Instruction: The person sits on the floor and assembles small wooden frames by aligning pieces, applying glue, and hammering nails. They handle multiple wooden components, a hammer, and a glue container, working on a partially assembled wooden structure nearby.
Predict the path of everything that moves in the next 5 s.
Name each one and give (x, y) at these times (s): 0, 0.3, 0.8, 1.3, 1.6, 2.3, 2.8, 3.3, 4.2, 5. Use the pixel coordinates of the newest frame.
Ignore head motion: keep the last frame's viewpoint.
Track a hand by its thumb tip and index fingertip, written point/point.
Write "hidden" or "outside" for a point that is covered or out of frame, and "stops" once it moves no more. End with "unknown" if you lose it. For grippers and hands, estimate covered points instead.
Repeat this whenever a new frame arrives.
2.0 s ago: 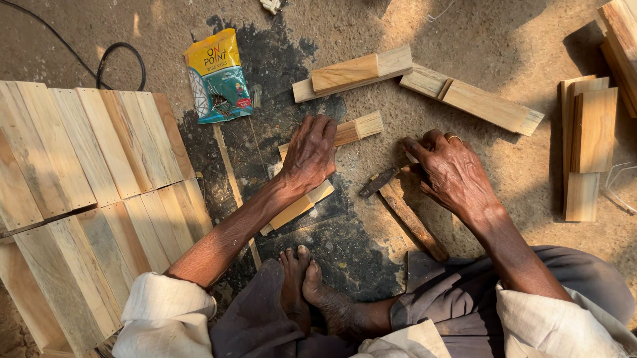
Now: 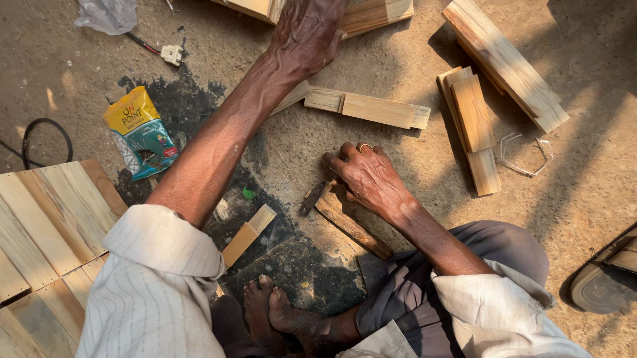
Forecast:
pale wood slat stack with tan top: (287, 97) (287, 97) (274, 98) (266, 93) (263, 95) (258, 91) (249, 93) stops
red and white pencil: hidden hidden hidden hidden (352, 158) hidden hidden (362, 177) stops
left hand: (337, 28)/outside (287, 96)/(274, 47) (267, 107)/(268, 61) (263, 109)/(262, 70) (270, 98)/(264, 64) (277, 101)/(273, 59) (313, 279)/(318, 270) (304, 299)/(309, 261) (318, 326)/(330, 292) (396, 289)/(406, 284)
right hand: (339, 183)/(325, 156) (343, 183)/(329, 156) (343, 183)/(332, 156) (340, 180)/(331, 155) (342, 179)/(332, 155) (346, 167)/(333, 145) (359, 169)/(344, 138) (385, 239)/(373, 210) (474, 315)/(500, 296) (490, 324)/(510, 309)

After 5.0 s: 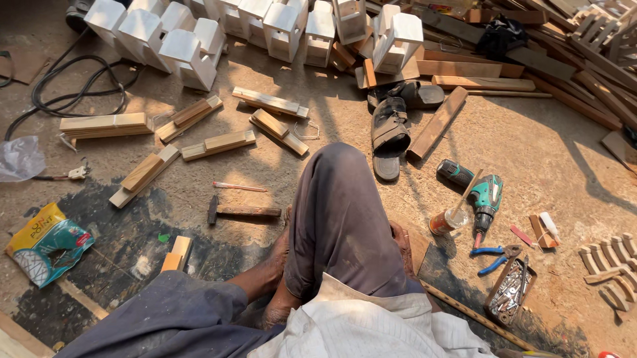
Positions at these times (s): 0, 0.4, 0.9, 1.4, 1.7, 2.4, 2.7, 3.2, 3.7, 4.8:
left hand: (314, 260)/(319, 254) (281, 286)/(289, 283) (293, 287)/(300, 282) (297, 293)/(302, 286) (294, 303)/(299, 294) (231, 320)/(229, 312) outside (181, 246)/(177, 231) (190, 218)/(178, 219) (184, 231)/(193, 225)
right hand: (378, 237)/(380, 221) (375, 235)/(378, 223) (377, 245)/(381, 237) (382, 248)/(385, 244) (393, 253)/(395, 250) (376, 206)/(380, 207) (373, 196)/(376, 198) (253, 154)/(257, 160) (203, 189)/(195, 215) (204, 203)/(195, 221)

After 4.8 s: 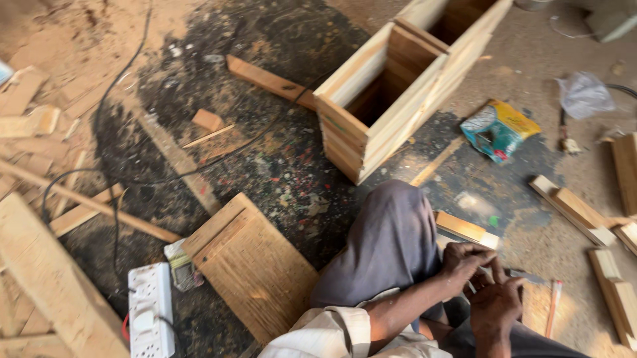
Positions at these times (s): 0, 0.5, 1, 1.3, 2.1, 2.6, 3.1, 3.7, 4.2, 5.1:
wood slat stack with orange-yellow top: (462, 228) (462, 228) (462, 228) (462, 228) (444, 231) (437, 231) (447, 237) (456, 249) (459, 250) (463, 249)
red and white pencil: (552, 308) (552, 308) (552, 308) (552, 308) (552, 308) (552, 308) (552, 308) (552, 308) (557, 300) (564, 285)
left hand: (493, 252)/(497, 261) (486, 259)/(484, 267) (481, 258)/(478, 266) (476, 260)/(473, 268) (440, 242)/(460, 224) (432, 228)/(441, 225) (438, 236)/(460, 226) (440, 250)/(458, 241) (441, 255)/(457, 233) (450, 250)/(466, 236)
right hand: (525, 277)/(491, 254) (509, 282)/(483, 262) (498, 276)/(477, 261) (492, 278)/(474, 263) (479, 280)/(476, 276) (480, 283)/(478, 277) (515, 287)/(528, 285) (459, 268)/(466, 245) (510, 267)/(537, 251) (567, 288)/(565, 281)

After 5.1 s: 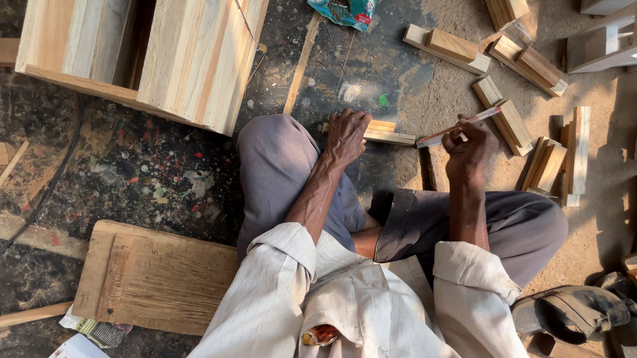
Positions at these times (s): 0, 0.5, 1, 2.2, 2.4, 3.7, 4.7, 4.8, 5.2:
wood slat stack with orange-yellow top: (370, 132) (362, 129) (361, 130) (360, 131) (361, 131) (349, 134) (345, 130) (343, 130) (322, 117)
red and white pencil: (460, 125) (404, 131) (398, 136) (394, 146) (399, 146) (578, 310) (502, 176) (483, 164) (488, 170)
left hand: (361, 139)/(369, 118) (350, 141)/(357, 113) (350, 139)/(359, 117) (354, 140)/(360, 118) (354, 142)/(359, 118) (331, 141)/(340, 119) (328, 141)/(336, 117) (327, 140)/(336, 117) (308, 127)/(312, 106)
right hand: (464, 124)/(461, 118) (398, 127)/(393, 122) (386, 131)/(386, 126) (386, 142)/(385, 136) (388, 143)/(387, 137) (531, 289)/(543, 285) (470, 196)/(476, 177) (458, 194)/(462, 175) (493, 329)/(517, 324)

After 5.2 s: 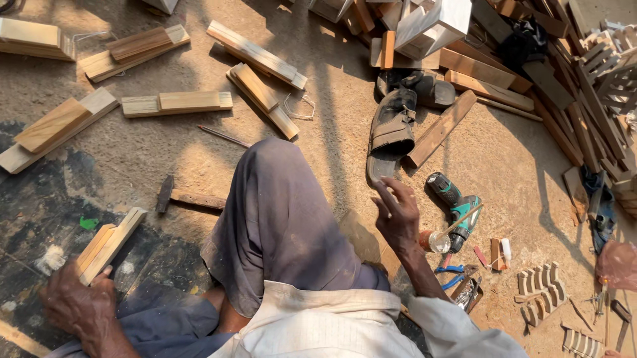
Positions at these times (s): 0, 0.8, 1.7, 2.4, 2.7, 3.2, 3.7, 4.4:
wood slat stack with orange-yellow top: (99, 254) (103, 246) (48, 264) (22, 286) (19, 289) (30, 280) (30, 279) (27, 283)
orange glue container with stick: (434, 242) (420, 237) (192, 111) (194, 111) (193, 110) (194, 108) (194, 109) (180, 118)
left hand: (103, 275)/(75, 265) (110, 266)/(76, 253) (68, 273)/(50, 259) (61, 265)/outside (14, 289)/outside (50, 265)/(25, 260) (14, 269)/outside (68, 267)/(69, 257)
right hand: (375, 199)/(376, 183) (420, 229)/(438, 226) (183, 105)/(186, 75) (163, 89)/(186, 87) (172, 76)/(194, 85) (183, 83)/(192, 85) (179, 92)/(182, 79) (195, 198)/(193, 174)

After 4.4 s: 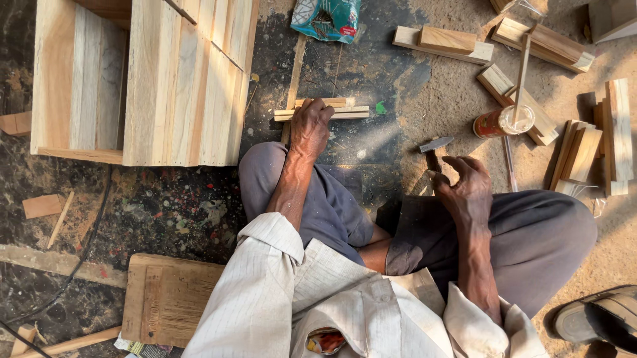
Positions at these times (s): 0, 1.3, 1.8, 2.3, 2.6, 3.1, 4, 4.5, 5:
single pale wood slat: (323, 116) (336, 127) stops
hammer with wooden handle: (437, 169) (429, 167) (431, 168) (427, 168) (420, 156) (423, 152) (411, 140) (403, 144) (410, 138)
left hand: (322, 118)/(330, 115) (301, 72)/(306, 56) (316, 75)/(313, 59) (329, 64)/(330, 57) (376, 114)/(383, 108) (377, 122)/(380, 119) (374, 128)/(381, 107) (376, 128)/(378, 105) (381, 126)/(378, 106)
right hand: (434, 172)/(451, 158) (416, 157)/(439, 141) (418, 164)/(433, 143) (418, 166)/(432, 147) (422, 151)/(427, 138) (415, 153)/(426, 141) (403, 152)/(421, 128) (408, 157)/(410, 134) (407, 153)/(416, 131)

